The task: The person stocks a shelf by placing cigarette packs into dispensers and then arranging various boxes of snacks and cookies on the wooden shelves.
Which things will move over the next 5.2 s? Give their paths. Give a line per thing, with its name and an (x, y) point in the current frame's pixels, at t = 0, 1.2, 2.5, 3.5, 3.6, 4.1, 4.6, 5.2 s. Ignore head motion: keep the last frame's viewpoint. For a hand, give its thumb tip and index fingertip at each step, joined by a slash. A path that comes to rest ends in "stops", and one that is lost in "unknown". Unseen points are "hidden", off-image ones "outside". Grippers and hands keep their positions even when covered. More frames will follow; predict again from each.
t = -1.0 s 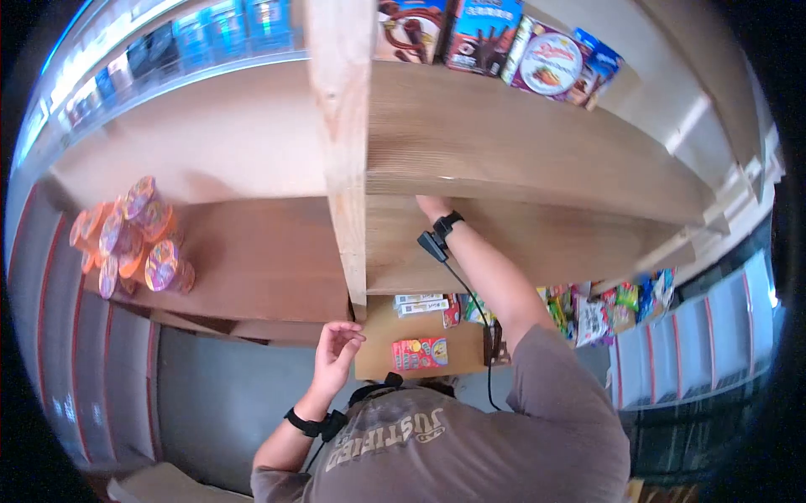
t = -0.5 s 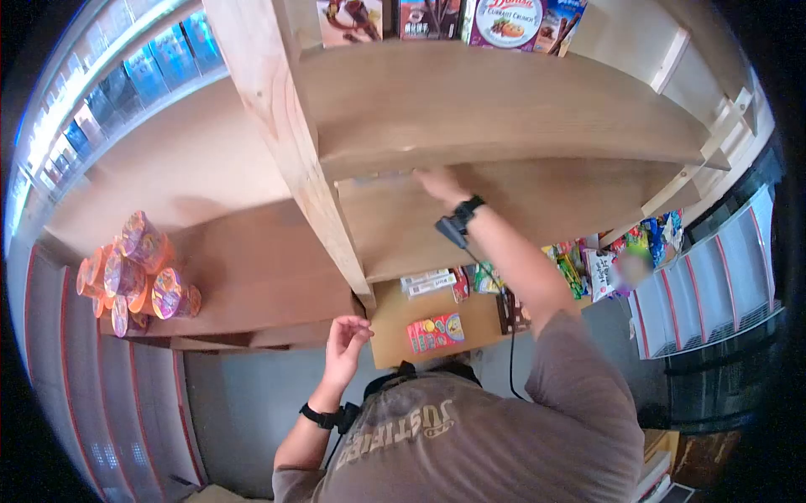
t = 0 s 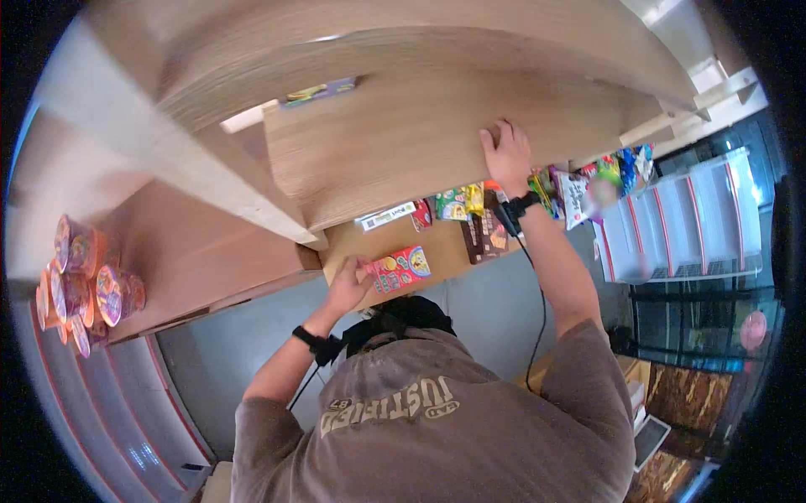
purple and yellow snack box with fruit picture: hidden hidden (397, 220) (412, 212) (409, 202) (428, 135) (386, 130) (343, 117)
left hand: (372, 275)/(366, 260) (380, 209)/(363, 187) (382, 234)/(377, 222) (380, 250)/(377, 234) (377, 248)/(375, 234) (367, 252)/(363, 241) (309, 294)/(300, 288) (305, 364)/(302, 361)
right hand: (484, 133)/(500, 122) (488, 132)/(503, 128) (489, 131)/(502, 123) (453, 217)/(446, 172) (451, 208)/(445, 161) (418, 132)/(417, 107) (421, 136)/(417, 102) (349, 91)/(357, 73)

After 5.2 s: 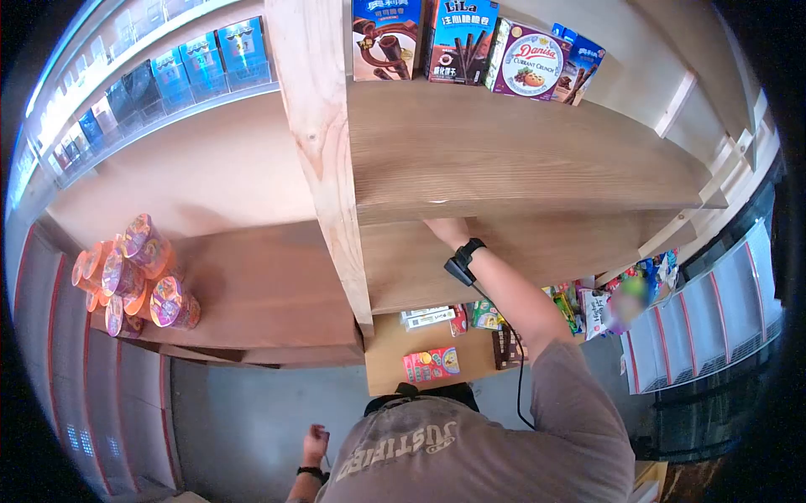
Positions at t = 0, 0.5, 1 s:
purple and yellow snack box with fruit picture: (411, 229) (390, 218) hidden
left hand: (325, 430)/(322, 426) (325, 434)/(326, 433) (348, 443)/(344, 439)
right hand: (418, 210)/(426, 196) (413, 212)/(422, 205) (493, 250)/(503, 237)

